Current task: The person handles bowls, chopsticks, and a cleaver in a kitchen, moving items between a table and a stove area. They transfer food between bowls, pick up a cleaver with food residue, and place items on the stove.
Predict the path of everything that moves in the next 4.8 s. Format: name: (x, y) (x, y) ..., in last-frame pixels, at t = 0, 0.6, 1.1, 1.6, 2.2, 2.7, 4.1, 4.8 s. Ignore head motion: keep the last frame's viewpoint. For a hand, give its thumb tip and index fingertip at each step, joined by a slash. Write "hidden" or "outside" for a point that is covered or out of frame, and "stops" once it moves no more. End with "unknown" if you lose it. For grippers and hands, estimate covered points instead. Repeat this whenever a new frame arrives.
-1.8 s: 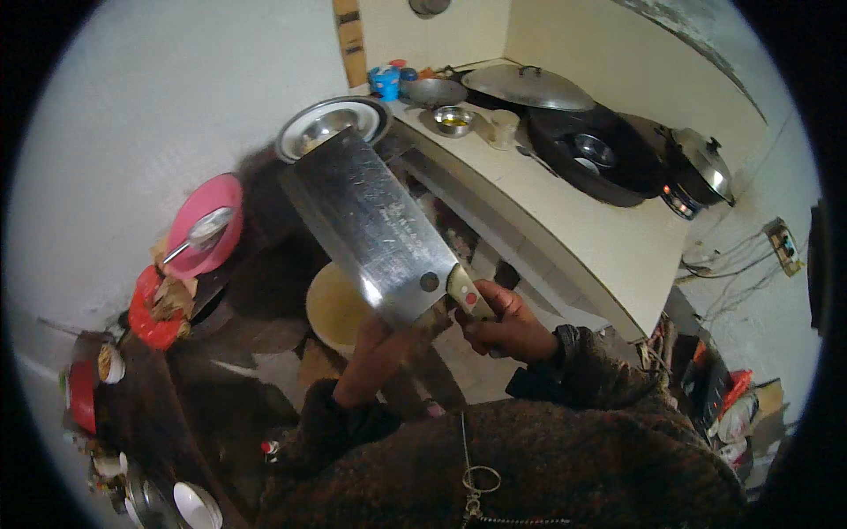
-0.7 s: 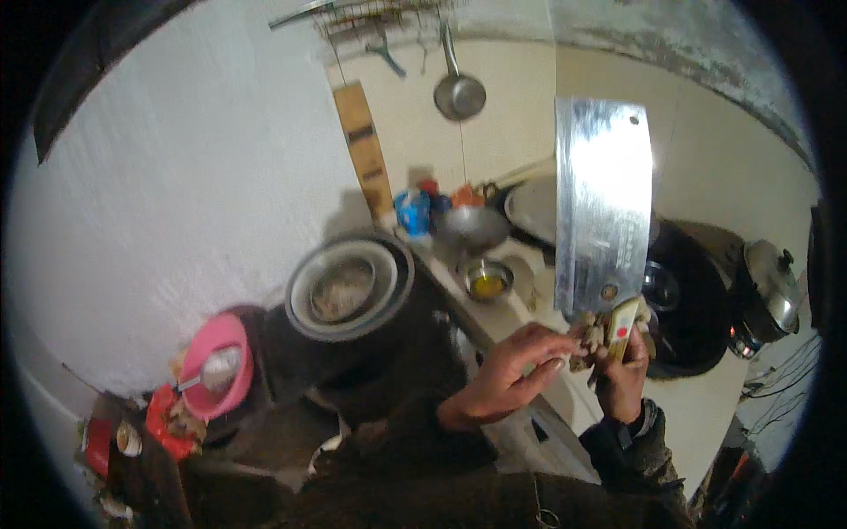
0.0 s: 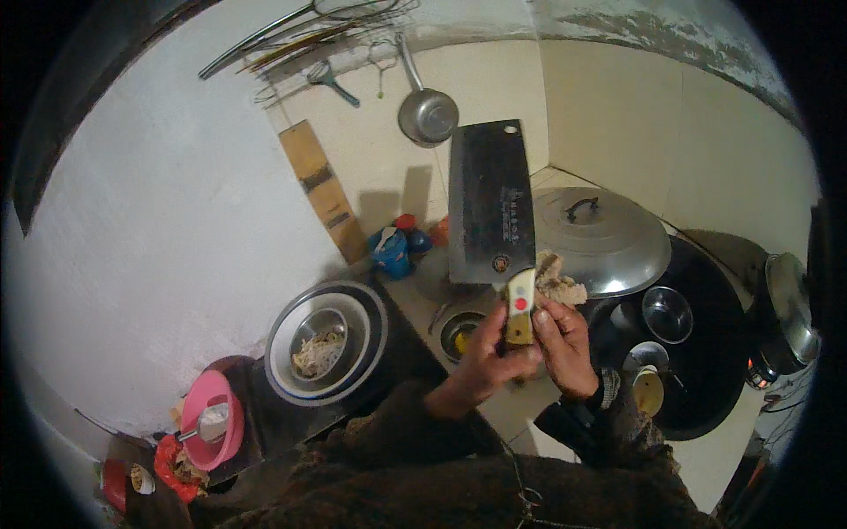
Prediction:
cleaver with cream handle: (494, 214) (361, 111) (273, 119) (276, 121) (277, 139) (285, 148) hidden hidden
beige dishcloth: (556, 284) (656, 282) (663, 301) (659, 304) (696, 370) (697, 401) hidden hidden
left hand: (534, 355)/(535, 303) (407, 217)/(398, 186) (306, 157)/(309, 153) (300, 159)/(302, 156) (307, 167)/(306, 163) (326, 163)/(322, 156) outside unknown
right hand: (539, 319)/(526, 300) (654, 290)/(653, 266) (674, 309)/(675, 288) (673, 304)/(677, 283) (707, 382)/(714, 357) (707, 410)/(716, 391) unknown

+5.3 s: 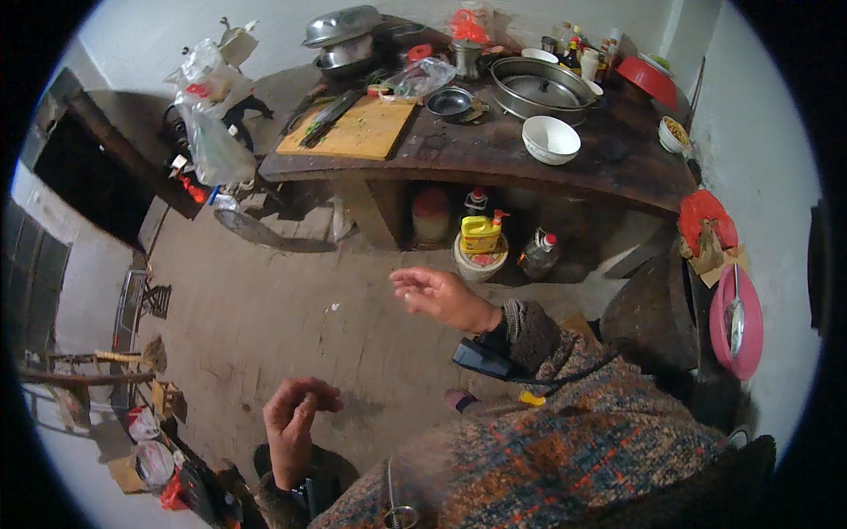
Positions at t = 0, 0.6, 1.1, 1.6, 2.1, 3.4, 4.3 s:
steel steamer pan with lid: (543, 89) (543, 89) (543, 89) (543, 89) (544, 86) (580, 75) (740, 258)
left hand: (310, 392)/(320, 387) (307, 236)/(318, 239) (413, 132)/(421, 138) (437, 87)/(442, 91) (458, 86)/(462, 91) (441, 86)/(446, 90) (595, 130)/(597, 135)
right hand: (406, 297)/(392, 277) (479, 212)/(482, 189) (564, 165)/(572, 161) (592, 132)/(606, 142) (574, 116)/(579, 127) (633, 125)/(632, 129) (719, 335)/(727, 334)

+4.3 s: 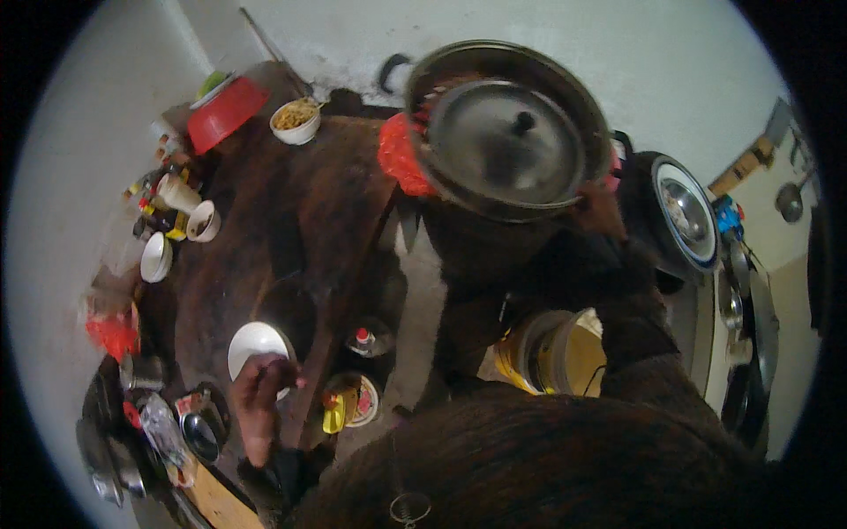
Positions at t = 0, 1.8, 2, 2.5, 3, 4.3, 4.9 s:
steel steamer pan with lid: (507, 130) (588, 110) stops
stack of large white bowls: (259, 354) (259, 354) (264, 362) (243, 352) (216, 355) (212, 361) (212, 361)
small white bowl of pickles: (203, 221) (203, 221) (203, 221) (203, 221) (203, 221) (241, 200) (178, 234)
left hand: (271, 367)/(278, 361) (217, 464)/(217, 458) (220, 452)/(220, 447) (225, 453)/(219, 449) (174, 454)/(169, 447) (164, 401)/(165, 397) (161, 394)/(162, 389)
right hand: (574, 209)/(577, 193) (310, 325)/(316, 313) (305, 338)/(305, 330) (276, 331)/(271, 323) (242, 319)/(242, 308) (244, 204)/(250, 213) (187, 237)/(190, 239)

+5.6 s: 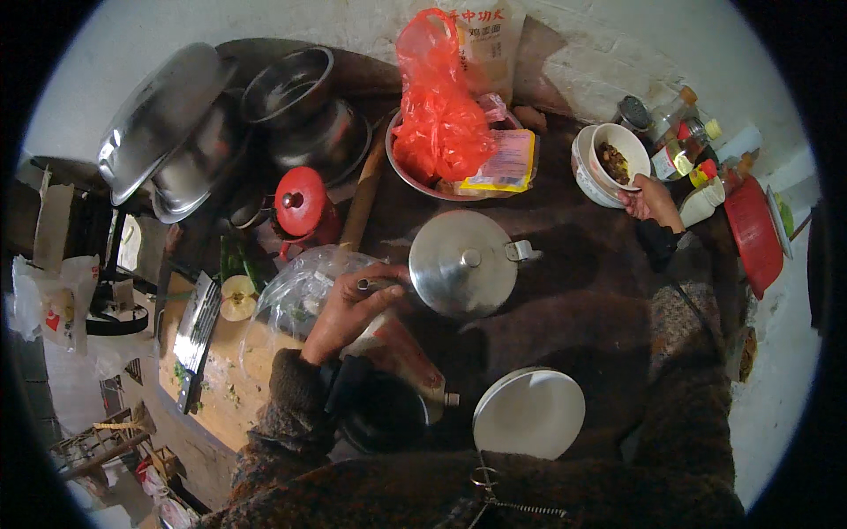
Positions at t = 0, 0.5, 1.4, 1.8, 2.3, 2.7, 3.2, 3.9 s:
deep steel bowl: (288, 90) (288, 90) (290, 89) (288, 71) (604, 130) (644, 151) (615, 147) (596, 163)
left hand: (399, 293)/(408, 280) (400, 294)/(409, 276) (268, 129)/(266, 107) (260, 110)/(259, 101) (478, 74)/(496, 100) (565, 125)/(572, 133) (457, 114)/(477, 92) (347, 149)/(385, 132)
right hand: (631, 177)/(622, 182) (633, 182)/(626, 180) (651, 229)/(650, 210) (654, 229)/(650, 211) (690, 232)/(690, 169) (719, 243)/(695, 195) (659, 187)/(654, 174) (637, 199)/(630, 194)

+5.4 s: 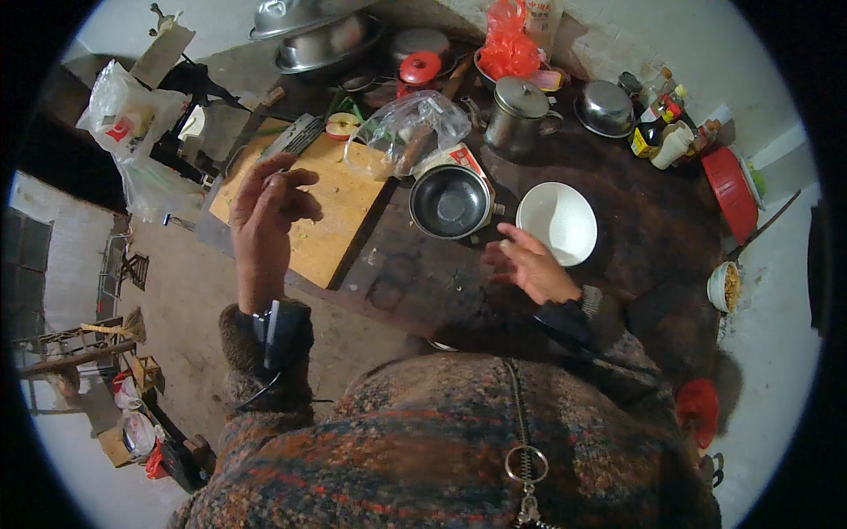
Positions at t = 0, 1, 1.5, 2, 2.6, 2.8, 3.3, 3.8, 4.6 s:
small shallow steel bowl: (450, 201) (544, 238) (615, 265) (618, 262) (618, 245) stops
sauce pouch with spout: (454, 163) (454, 163) (454, 163) (454, 163) (454, 163) (454, 163) (454, 163) (466, 182) (442, 125)
clear plastic bag: (408, 132) (408, 132) (408, 132) (425, 133) (505, 228) (528, 288) (671, 212) (666, 211) (651, 180)
left hand: (275, 178)/(292, 157) (271, 173)/(284, 154) (353, 167)/(326, 141) (395, 156)/(400, 156) (519, 246)/(533, 240) (542, 273)/(561, 264) (426, 218)/(429, 202) (448, 209)/(454, 194) (410, 123)/(409, 120)
right hand: (502, 240)/(497, 228) (562, 268)/(554, 261) (618, 296)/(608, 295) (619, 287)/(606, 290) (654, 261)/(645, 236) (551, 296)/(540, 242) (687, 227)/(693, 219) (674, 226)/(689, 220) (676, 222)/(692, 210)

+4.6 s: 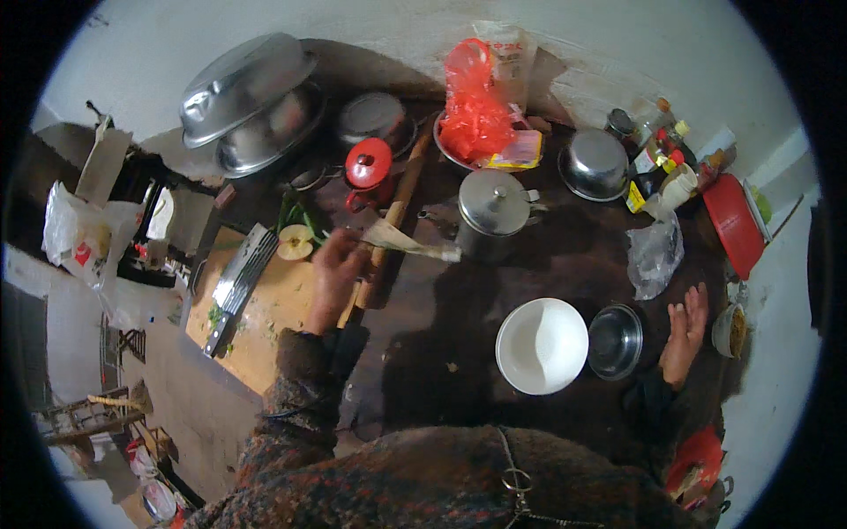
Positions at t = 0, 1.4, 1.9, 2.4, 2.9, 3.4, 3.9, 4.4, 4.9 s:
sauce pouch with spout: (404, 241) (488, 138) stops
small red lidded pot: (369, 168) (369, 168) (369, 168) (367, 170) (363, 174) (365, 174) (437, 124) (621, 247) (561, 212)
left hand: (365, 245)/(363, 241) (463, 156)/(465, 149) (343, 172)/(336, 156) (359, 171)/(359, 155) (330, 183)/(329, 172) (357, 198)/(361, 200) (398, 179)/(406, 183) (583, 266)/(578, 275) (547, 239)/(548, 239)
right hand: (680, 308)/(699, 286) (660, 289)/(669, 266) (660, 286)/(668, 264) (661, 290)/(667, 269) (657, 288)/(664, 268) (660, 286)/(666, 266) (653, 271)/(660, 239) (617, 324)/(632, 284) (620, 304)/(632, 273)

